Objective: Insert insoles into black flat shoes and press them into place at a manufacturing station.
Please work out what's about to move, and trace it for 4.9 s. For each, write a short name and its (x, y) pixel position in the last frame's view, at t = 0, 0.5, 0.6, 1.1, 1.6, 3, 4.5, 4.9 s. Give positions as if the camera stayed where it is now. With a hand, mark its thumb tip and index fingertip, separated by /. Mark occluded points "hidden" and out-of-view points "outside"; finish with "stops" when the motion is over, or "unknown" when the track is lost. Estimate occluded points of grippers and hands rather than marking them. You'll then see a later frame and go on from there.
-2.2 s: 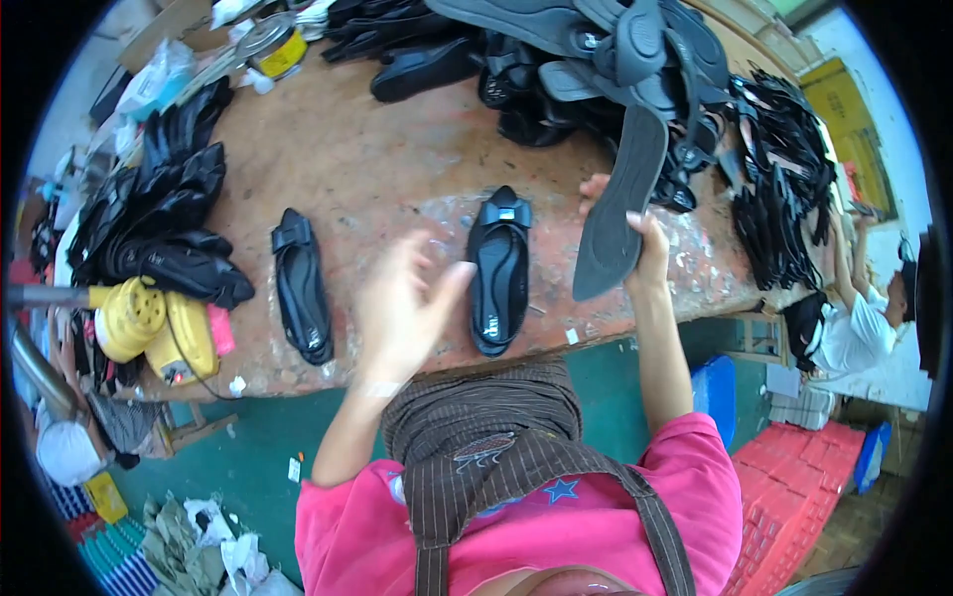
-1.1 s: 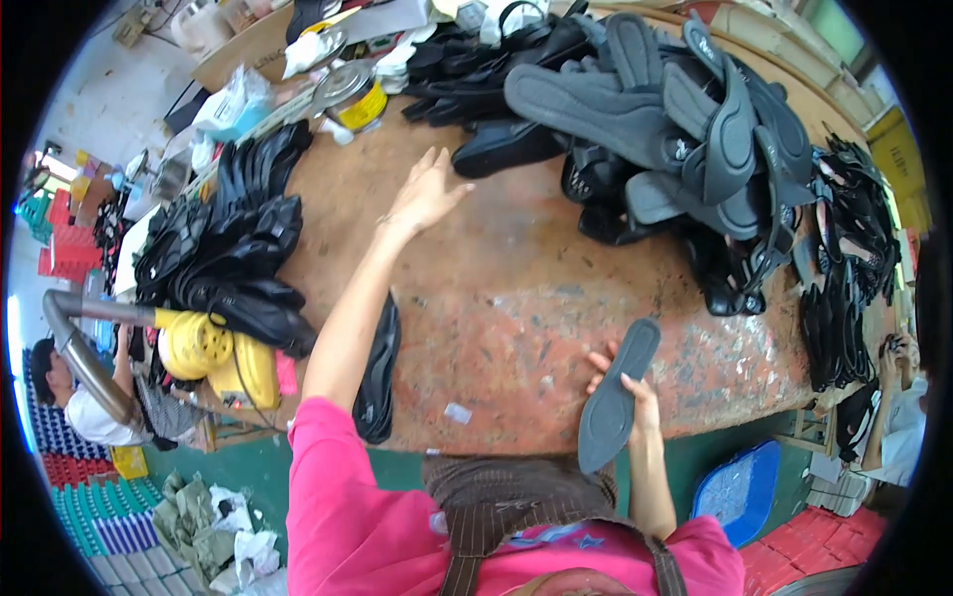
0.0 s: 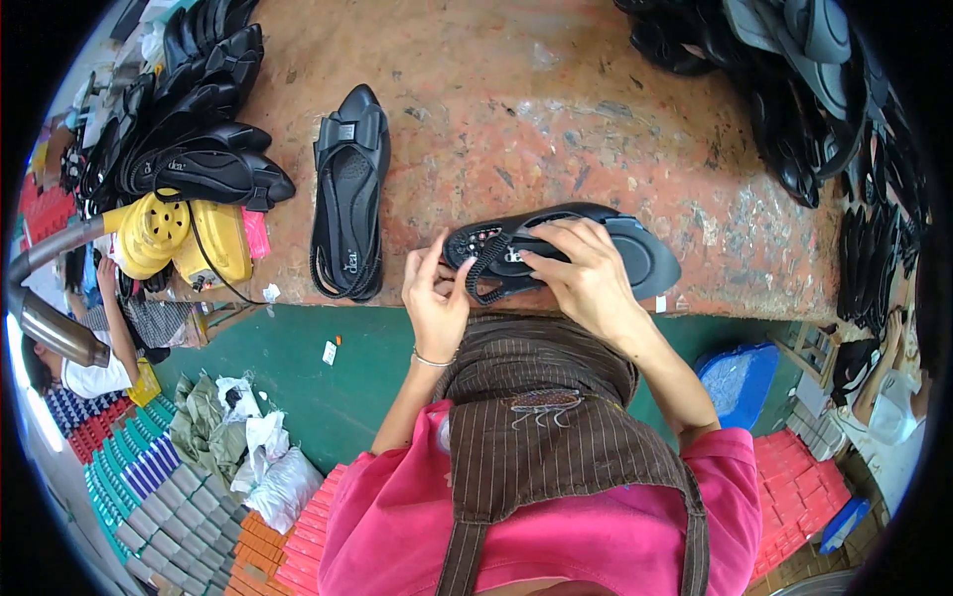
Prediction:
black flat shoe with bow: (543, 246) (543, 241) (544, 242) (556, 240) (591, 202) (585, 178) (344, 186) (344, 186)
gray insole: (588, 258) (558, 250) (556, 251) (561, 241) (581, 256) hidden (343, 204) (343, 204)
gray insole: hidden hidden hidden hidden hidden hidden (811, 212) (834, 281)
left hand: (467, 264)/(445, 228) (476, 252)/(457, 227) (473, 247)/(459, 229) (467, 243)/(464, 246) (571, 338)/(572, 298) (560, 309)/(572, 268) (306, 230)/(291, 202) (568, 199)/(614, 159)
right hand: (549, 276)/(532, 254) (522, 271)/(501, 248) (522, 272)/(501, 246) (550, 270)/(533, 240) (583, 292)/(583, 282) (573, 195)/(576, 167) (735, 151)/(747, 139) (735, 221)/(763, 191)

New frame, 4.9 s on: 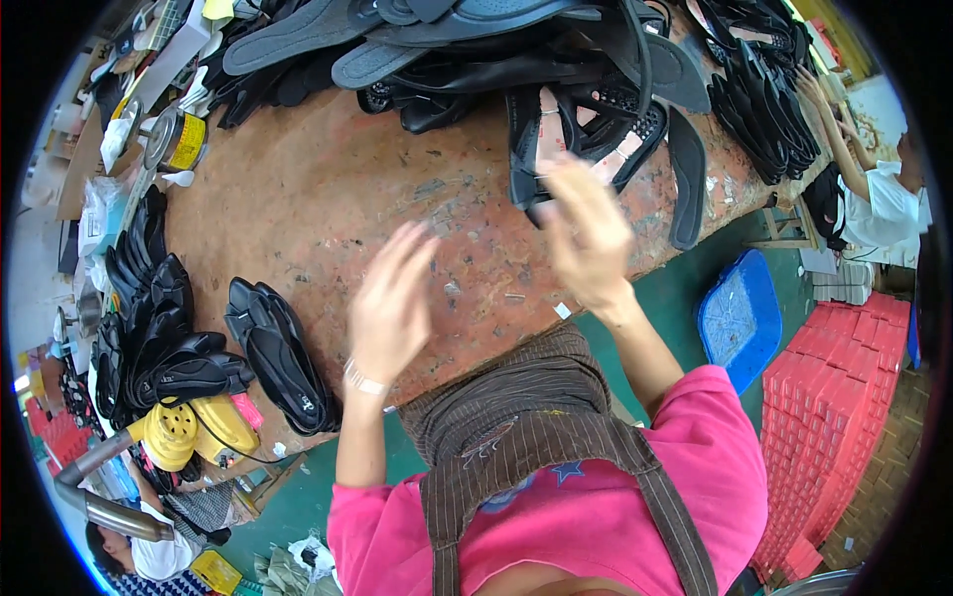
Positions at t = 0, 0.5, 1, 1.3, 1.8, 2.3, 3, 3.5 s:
black flat shoe with bow: (542, 142) (506, 145) (439, 326) (440, 324) (439, 318) (444, 319) (447, 283) (455, 263)
gray insole: (686, 176) (676, 156) (656, 277) (527, 304) (429, 331) (428, 327) (420, 298) (436, 304)
left hand: (414, 288)/(421, 241) (483, 130)/(478, 79) (510, 333)/(480, 295) (374, 372)/(357, 354) (399, 349)/(368, 336) (393, 338)/(374, 331) (434, 353)/(430, 365) (510, 369)/(491, 338)
right hand: (555, 208)/(556, 166) (678, 194)/(692, 172) (674, 253)/(651, 230) (569, 274)/(537, 233) (440, 341)/(417, 334) (429, 338)/(403, 330) (435, 243)/(434, 204) (460, 299)/(436, 277)

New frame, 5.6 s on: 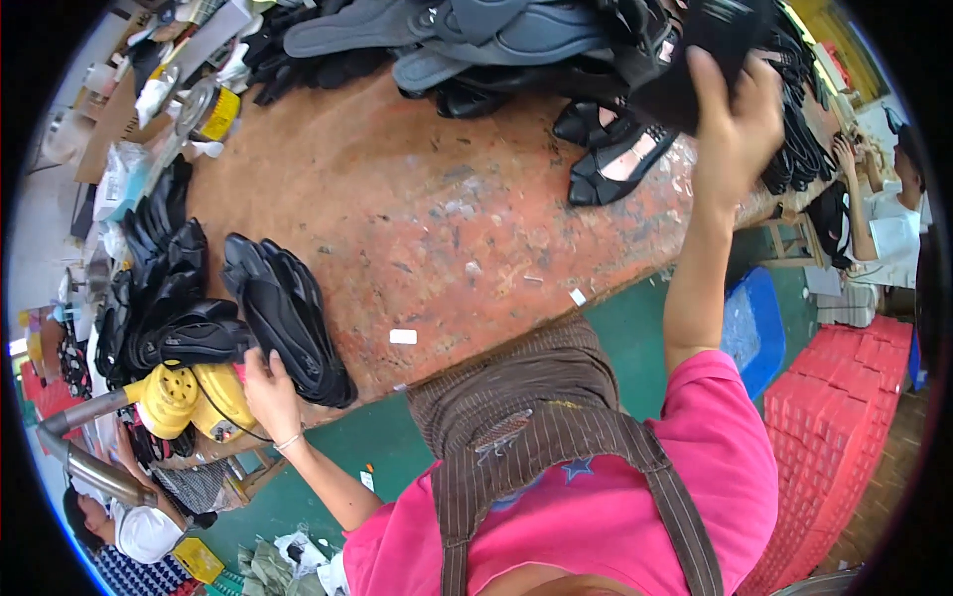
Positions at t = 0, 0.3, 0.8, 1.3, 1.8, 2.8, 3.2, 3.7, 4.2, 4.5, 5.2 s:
black flat shoe with bow: (619, 164) (619, 164) (526, 304) (447, 299) (451, 298) (471, 263) (471, 248) (468, 248) (477, 247) (470, 252) (296, 288)
gray insole: (707, 60) (707, 247) (657, 276) (507, 291) (464, 294) (468, 260) (477, 281) (474, 276) (471, 271) (469, 268) (299, 310)
left hand: (272, 351)/(258, 344) (494, 242)/(528, 194) (555, 376)/(566, 337) (402, 353)/(387, 337) (410, 338)/(389, 329) (464, 342)/(458, 354) (523, 359)/(505, 327) (515, 350)/(507, 324) (515, 351)/(506, 317) (487, 371)/(480, 355) (287, 346)/(304, 343)
right hand: (677, 66)/(700, 56) (743, 214)/(711, 177) (680, 238)/(642, 216) (492, 311)/(465, 296) (438, 325)/(419, 318) (459, 207)/(462, 170) (484, 294)/(465, 281) (466, 248)/(452, 230) (466, 245)/(455, 221) (480, 250)/(473, 223) (329, 319)/(328, 290)

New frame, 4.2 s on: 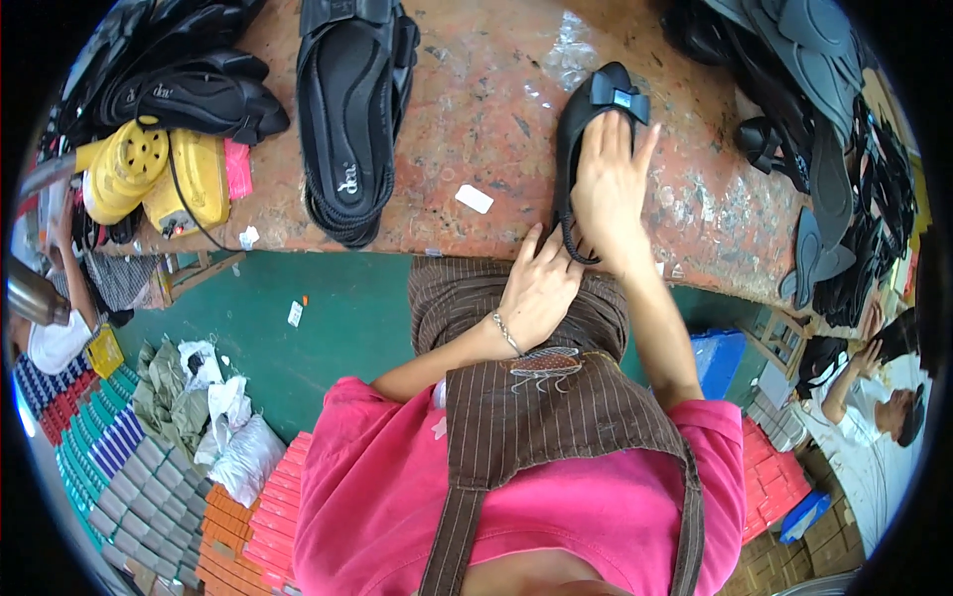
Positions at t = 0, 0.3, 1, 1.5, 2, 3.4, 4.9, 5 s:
black flat shoe with bow: (596, 156) (588, 158) (332, 84) hidden hidden hidden hidden hidden
stack of black flat shoes: (354, 116) (354, 116) (358, 109) (418, 90) (437, 99) (167, 289) (171, 330) (171, 330)
gray insole: (591, 179) (592, 175) (372, 103) hidden hidden hidden hidden hidden
left hand: (568, 279)/(578, 240) (564, 296)/(562, 273) (314, 141)/(329, 147) (361, 139)/(335, 145) (344, 140)/(348, 141) (156, 336)/(159, 299) (182, 362)/(191, 309) (181, 354)/(192, 305)
right hand: (593, 148)/(596, 119) (615, 167)/(629, 139) (411, 133)/(435, 97) (485, 118)/(494, 82) (480, 163)/(480, 115) (217, 262)/(197, 249) (182, 318)/(155, 286) (182, 322)/(155, 289)

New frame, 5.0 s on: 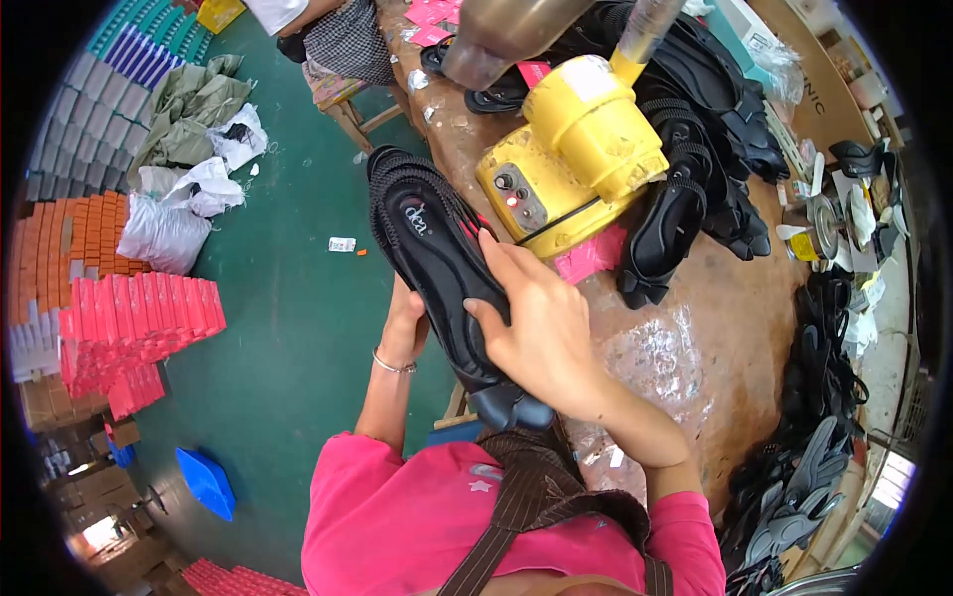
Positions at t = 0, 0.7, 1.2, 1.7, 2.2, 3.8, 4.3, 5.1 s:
stack of black flat shoes: (451, 283) (413, 227) (408, 192) (379, 231) (531, 422) (605, 15) (770, 136) (770, 136)
pile of gray insoles: (800, 496) (800, 496) (800, 496) (800, 496) (800, 496) (800, 496) (800, 496) (783, 548)
left hand: (401, 284)/(420, 232) (391, 176)/(431, 166) (386, 191)/(426, 177) (351, 272)/(395, 237) (520, 316)/(545, 297) outside (742, 345)/(752, 325) (768, 541)/(779, 529)
right hand: (476, 307)/(490, 236) (653, 379)/(645, 365) (668, 375)/(660, 361) (673, 379)/(667, 365) (648, 444)/(671, 351) (740, 503)/(753, 497) (702, 562)/(707, 546) (749, 579)/(753, 577)

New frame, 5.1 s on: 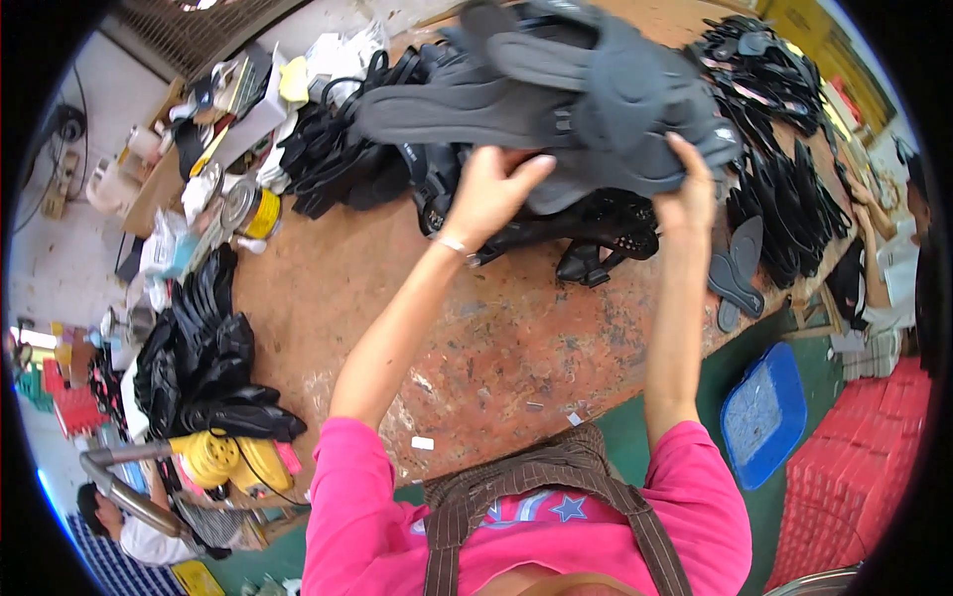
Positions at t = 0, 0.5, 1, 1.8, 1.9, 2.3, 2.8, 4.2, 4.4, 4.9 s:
black flat shoe with bow: (590, 262) (590, 262) (590, 262) (590, 262) (590, 262) (522, 300) (493, 296) (429, 425) (430, 422) (439, 422)
gray insole: hidden hidden hidden (690, 340) (690, 340) (698, 340) (657, 346) (433, 428) stops
pile of gray insoles: (581, 104) (640, 145) (637, 143) (608, 221) stops
pile of black flat shoes: (514, 209) (514, 209) (493, 158) (442, 177) (442, 177) (442, 177) (442, 177) hidden hidden hidden
left hand: (549, 167)/(538, 140) (518, 260)/(509, 189) (468, 219)/(458, 182) (382, 286)/(383, 253) (433, 315)/(439, 284) (510, 313)/(508, 277) (534, 321)/(530, 299) (402, 450)/(383, 435) (407, 447)/(387, 434) (402, 433)/(398, 432)
right hand: (668, 138)/(669, 124) (691, 209)/(683, 201) (630, 211)/(636, 205) (549, 286)/(558, 273) (573, 317)/(575, 301) (660, 325)/(680, 312) (662, 324)/(652, 323) (438, 439)/(420, 430) stops

